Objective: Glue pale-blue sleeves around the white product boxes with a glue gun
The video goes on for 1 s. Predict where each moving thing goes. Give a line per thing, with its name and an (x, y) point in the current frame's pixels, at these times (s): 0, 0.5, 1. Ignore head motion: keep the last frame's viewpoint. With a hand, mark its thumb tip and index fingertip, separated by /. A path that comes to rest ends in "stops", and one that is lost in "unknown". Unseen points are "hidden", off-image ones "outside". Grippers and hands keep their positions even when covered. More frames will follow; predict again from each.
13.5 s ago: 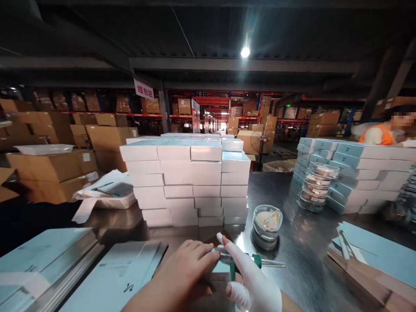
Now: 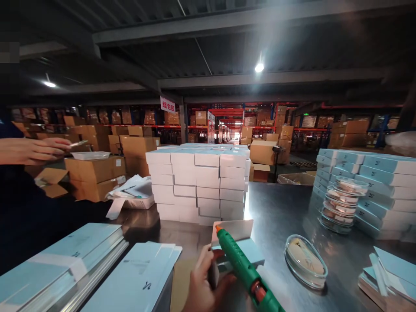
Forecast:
pale-blue sleeve box: (234, 262) (225, 270) (232, 278)
left hand: (232, 273)/(227, 256) (211, 258)/(208, 248) (217, 272)/(213, 260)

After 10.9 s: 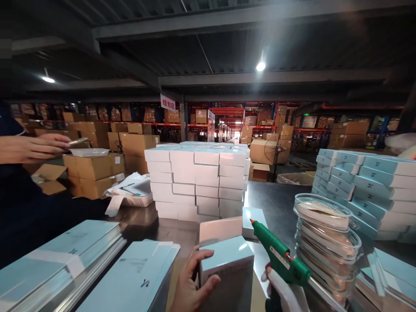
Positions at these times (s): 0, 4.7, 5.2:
green hot glue gun: (278, 253) hidden (259, 294)
pale-blue sleeve box: (226, 270) (226, 276) (221, 286)
left hand: (216, 272)/(210, 255) (223, 289)/(218, 270) (205, 277)/(206, 264)

